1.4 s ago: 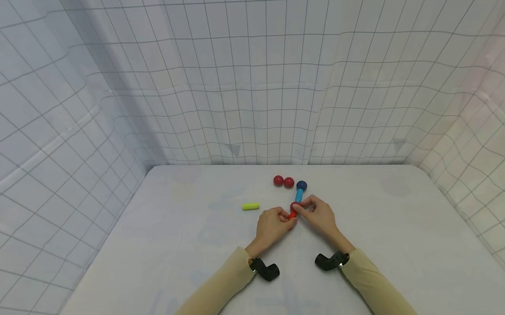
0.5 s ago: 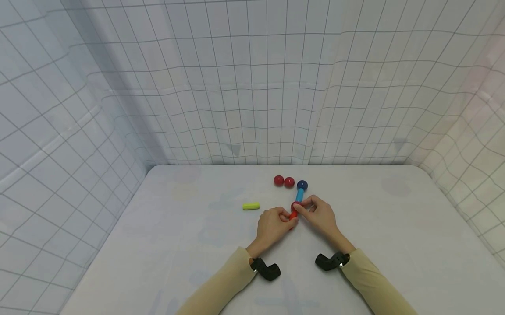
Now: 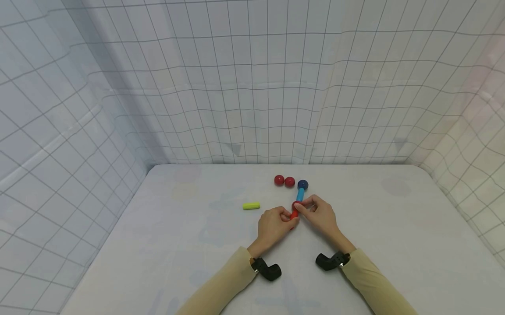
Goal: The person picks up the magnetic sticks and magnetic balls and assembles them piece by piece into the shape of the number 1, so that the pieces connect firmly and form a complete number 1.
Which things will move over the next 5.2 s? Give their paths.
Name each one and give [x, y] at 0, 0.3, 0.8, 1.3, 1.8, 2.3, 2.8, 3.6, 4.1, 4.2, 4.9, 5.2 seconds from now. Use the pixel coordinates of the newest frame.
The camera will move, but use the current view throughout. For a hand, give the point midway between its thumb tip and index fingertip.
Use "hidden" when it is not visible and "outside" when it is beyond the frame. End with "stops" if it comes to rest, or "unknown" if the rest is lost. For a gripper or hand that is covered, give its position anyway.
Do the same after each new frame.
left hand: [286, 218] [286, 217] [287, 217] [288, 216] [288, 215] [288, 215] [288, 215] [287, 215] [278, 206] [277, 201] [273, 179] [275, 181]

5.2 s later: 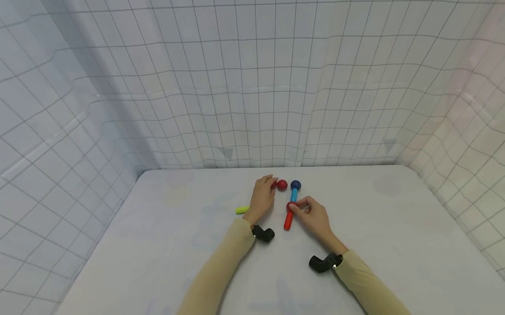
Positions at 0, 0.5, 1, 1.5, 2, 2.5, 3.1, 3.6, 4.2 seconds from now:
red magnetic ball: [273, 185] [270, 186] [267, 188] [267, 191] [266, 194] [269, 199] [269, 207] [273, 215] [274, 221]
left hand: [267, 184] [264, 186] [263, 188] [262, 189] [261, 194] [263, 198] [265, 206] [267, 214] [268, 219]

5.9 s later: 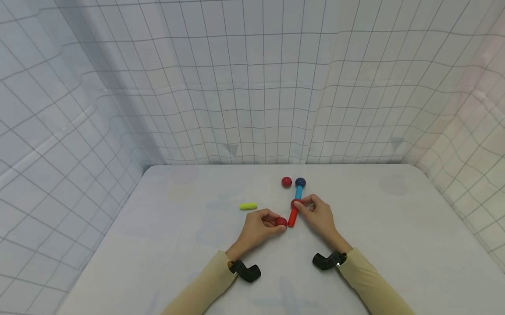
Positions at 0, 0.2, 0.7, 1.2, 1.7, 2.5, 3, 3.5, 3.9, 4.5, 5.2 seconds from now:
left hand: [275, 224] [274, 224] [274, 225] [275, 225] [276, 227] [277, 228] [278, 228] [279, 229] stops

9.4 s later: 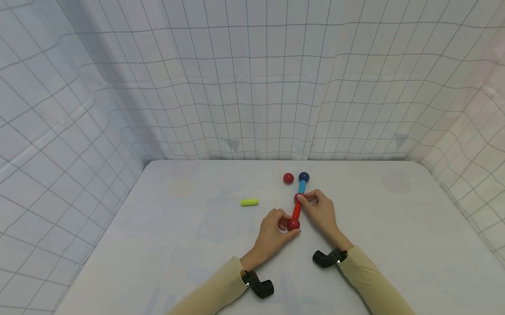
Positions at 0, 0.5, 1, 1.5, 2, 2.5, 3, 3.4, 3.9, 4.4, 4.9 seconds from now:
left hand: [287, 226] [288, 223] [288, 221] [288, 217] [289, 215] unknown

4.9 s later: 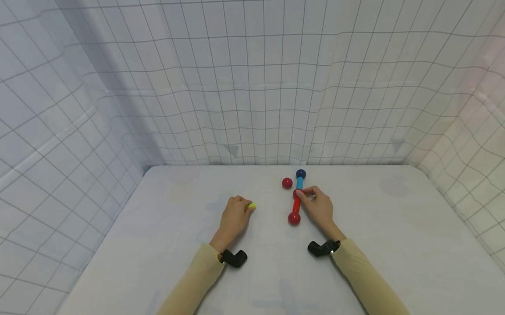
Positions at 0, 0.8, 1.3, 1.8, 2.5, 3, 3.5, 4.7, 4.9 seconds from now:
yellow-green magnetic stick: [251, 206] [255, 212] [263, 216] [271, 220] [277, 226] [281, 229] [284, 231] [289, 233] [289, 233]
left hand: [244, 206] [250, 212] [259, 216] [266, 220] [272, 225] [275, 226] [277, 227] [282, 230] [282, 230]

